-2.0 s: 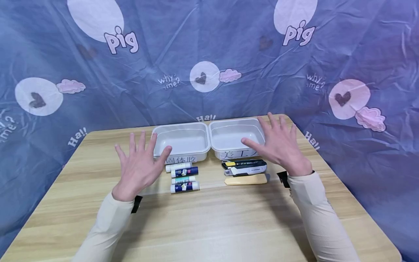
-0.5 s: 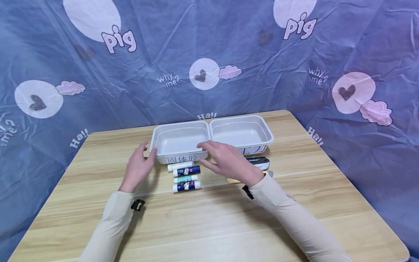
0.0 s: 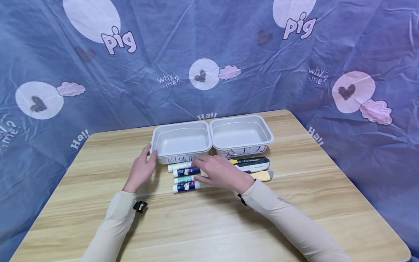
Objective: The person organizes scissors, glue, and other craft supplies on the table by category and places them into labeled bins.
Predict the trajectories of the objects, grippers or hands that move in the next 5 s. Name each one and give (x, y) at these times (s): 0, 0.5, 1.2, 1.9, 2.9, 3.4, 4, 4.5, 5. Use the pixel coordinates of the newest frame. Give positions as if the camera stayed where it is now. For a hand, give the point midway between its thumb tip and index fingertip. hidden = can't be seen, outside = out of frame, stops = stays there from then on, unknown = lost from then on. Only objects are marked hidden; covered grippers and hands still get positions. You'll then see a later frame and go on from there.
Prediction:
blue glue stick with white ends: (187, 186) (187, 186) (186, 188) (186, 188) (185, 178) (185, 166) (187, 148) (186, 137) (188, 137)
left hand: (153, 146) (154, 148) (156, 151) (156, 155) (153, 147) stops
right hand: (196, 174) (195, 185) (195, 189) (195, 191) (194, 179) (195, 166) (197, 149) (195, 138) (197, 137)

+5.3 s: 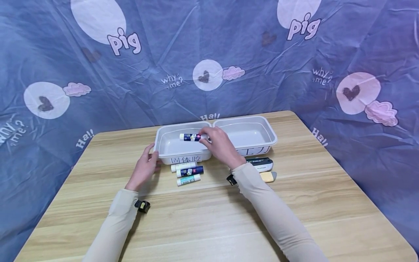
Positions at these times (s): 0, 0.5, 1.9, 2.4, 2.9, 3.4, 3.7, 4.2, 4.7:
right hand: (202, 138) (202, 141) (205, 142) (198, 149) (189, 164) (188, 181) (190, 186) (189, 187) (188, 190)

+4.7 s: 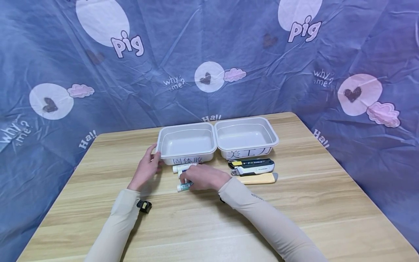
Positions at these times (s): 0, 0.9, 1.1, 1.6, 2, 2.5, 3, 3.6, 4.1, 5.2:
small teal glue stick: (188, 186) (187, 183) (187, 181) (186, 177) (187, 174) (187, 170) (188, 163) (191, 156) (195, 149) (200, 146)
right hand: (190, 190) (189, 187) (189, 184) (189, 182) (190, 178) (189, 173) (190, 165) (195, 157) (199, 152) (203, 146)

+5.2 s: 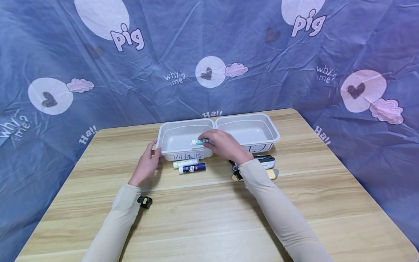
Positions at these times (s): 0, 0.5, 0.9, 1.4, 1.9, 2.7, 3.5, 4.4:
right hand: (204, 143) (205, 142) (207, 142) (207, 142) (208, 143) (202, 147) (197, 158) (193, 169)

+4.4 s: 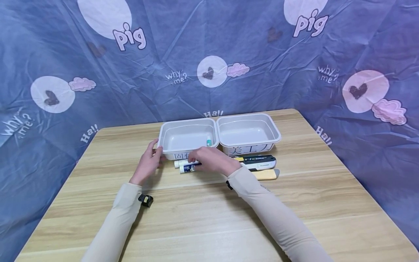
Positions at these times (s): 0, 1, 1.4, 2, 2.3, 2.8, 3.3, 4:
right hand: (195, 168) (195, 172) (196, 173) (192, 177) stops

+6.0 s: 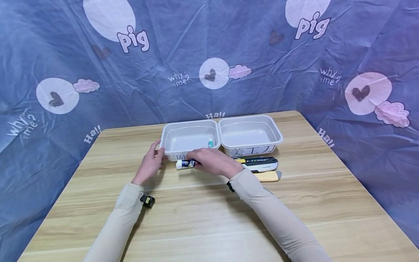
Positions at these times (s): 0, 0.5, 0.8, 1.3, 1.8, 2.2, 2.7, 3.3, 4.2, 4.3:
dark blue glue stick with white cap: (190, 164) (191, 162) (190, 161) (191, 160) (192, 158) (192, 157) (193, 156) (194, 155) (195, 152) (196, 151)

